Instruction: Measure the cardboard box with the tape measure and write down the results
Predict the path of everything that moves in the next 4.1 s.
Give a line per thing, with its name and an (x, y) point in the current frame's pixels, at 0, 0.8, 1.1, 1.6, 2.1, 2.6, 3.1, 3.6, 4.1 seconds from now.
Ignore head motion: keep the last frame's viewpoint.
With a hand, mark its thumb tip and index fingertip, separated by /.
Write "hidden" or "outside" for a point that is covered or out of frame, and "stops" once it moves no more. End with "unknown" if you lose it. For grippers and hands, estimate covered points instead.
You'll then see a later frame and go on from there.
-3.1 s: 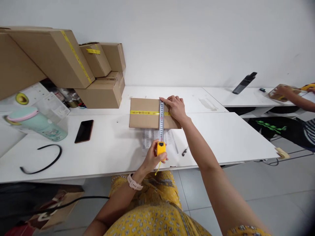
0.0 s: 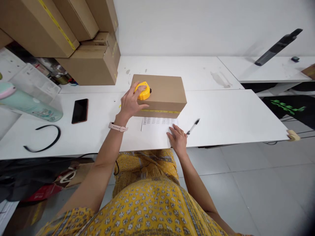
small cardboard box with yellow tape stripe: (158, 96) (166, 99) stops
yellow tape measure: (143, 91) (152, 100) stops
black and clear pen: (193, 127) (194, 129) (194, 124) (190, 142) (173, 136) stops
printed paper sheet: (158, 132) (166, 135) (168, 133) stops
left hand: (152, 104)/(145, 87) (162, 153)/(157, 138) (161, 149)/(160, 139) stops
right hand: (169, 132)/(170, 126) (188, 133)/(189, 134) (193, 126)/(195, 123) (189, 135)/(185, 139) (159, 130)/(162, 132) (160, 133)/(164, 136) stops

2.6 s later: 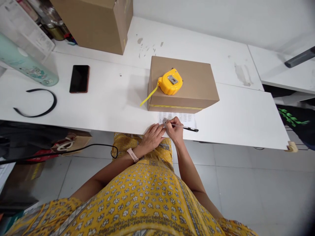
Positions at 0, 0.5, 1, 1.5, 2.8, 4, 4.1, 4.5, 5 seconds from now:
black and clear pen: (182, 127) (181, 127) (183, 126) (183, 126) (184, 125) (183, 119) stops

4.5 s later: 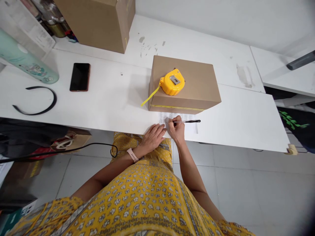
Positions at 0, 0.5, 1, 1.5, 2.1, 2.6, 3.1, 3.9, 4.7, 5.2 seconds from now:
yellow tape measure: (173, 82) (173, 82) (173, 82) (173, 82) (172, 81) (179, 93) (127, 69) (133, 68) (181, 143) (187, 130)
black and clear pen: (186, 121) (185, 122) (185, 122) (213, 135) (230, 140) stops
left hand: (165, 138)/(165, 129) (164, 138)/(165, 129) (165, 138)/(165, 129) (165, 137)/(167, 130) (176, 92)/(170, 70) (192, 92)/(183, 83) (126, 55)/(132, 62) (135, 53)/(140, 61) (197, 153)/(193, 138) (206, 133)/(197, 128)
right hand: (170, 120)/(172, 123) (170, 120)/(173, 123) (171, 120)/(173, 123) (205, 122)/(204, 121) (221, 124)/(221, 117) (216, 86)/(194, 96) (227, 71)/(225, 83) (209, 76)/(205, 82) (200, 51)/(194, 66) (192, 52)/(190, 66)

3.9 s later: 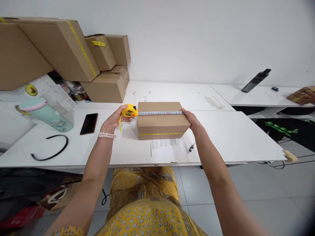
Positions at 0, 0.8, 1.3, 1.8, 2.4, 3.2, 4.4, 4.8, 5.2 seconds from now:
small cardboard box with yellow tape stripe: (162, 121) (162, 121) (162, 121) (162, 121) (164, 112) (161, 110) (160, 122) (161, 118) (162, 117)
yellow tape measure: (129, 112) (173, 163) (175, 150) (145, 147) (136, 118) (171, 156) (164, 165) (164, 167) (167, 179)
left hand: (129, 106)/(133, 108) (179, 165)/(178, 155) (181, 147)/(179, 146) (156, 153)/(148, 138) (140, 119)/(140, 113) (178, 158)/(174, 150) (168, 176)/(166, 162) (168, 178)/(167, 161) (169, 195)/(171, 169)
right hand: (181, 109)/(181, 112) (168, 98)/(169, 105) (164, 99)/(166, 105) (196, 97)/(190, 100) (179, 93)/(176, 99) (176, 95)/(167, 94) (169, 111)/(172, 108) (174, 124)/(172, 119) (215, 123)/(205, 123)

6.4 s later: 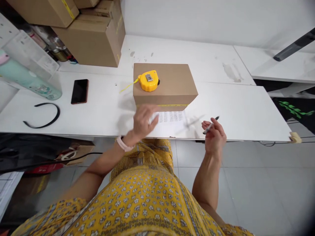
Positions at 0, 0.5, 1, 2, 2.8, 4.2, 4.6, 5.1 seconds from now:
black and clear pen: (211, 125) (179, 130) (175, 123) (173, 121) stops
left hand: (157, 114)/(159, 107) (162, 139)/(165, 132) stops
right hand: (210, 126)/(210, 120) (184, 125)/(175, 123) (162, 118)/(165, 120) (162, 119)/(167, 124) stops

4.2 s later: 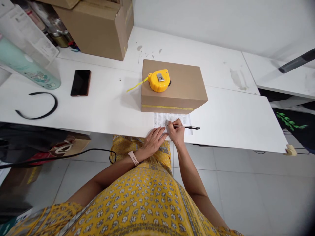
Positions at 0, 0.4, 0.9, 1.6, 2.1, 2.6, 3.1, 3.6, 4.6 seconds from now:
yellow tape measure: (159, 81) (159, 81) (159, 81) (159, 81) (159, 81) (159, 81) (160, 80) (175, 98) (117, 70)
black and clear pen: (185, 127) (185, 127) (185, 127) (186, 127) (185, 126) (200, 135) (225, 131) stops
left hand: (163, 139)/(167, 134) (163, 139)/(167, 134) (163, 139)/(167, 134) (163, 139)/(167, 134) (163, 139)/(167, 134) (163, 139)/(167, 135) (165, 100)/(161, 87) (188, 97)/(178, 81) (117, 58)/(116, 62)
right hand: (169, 121)/(173, 127) (169, 122)/(173, 127) (170, 121)/(174, 127) (171, 122)/(174, 127) (171, 122)/(174, 127) (189, 121)/(190, 123) (209, 125)/(207, 117) (210, 110)/(196, 108) (202, 78)/(201, 85)

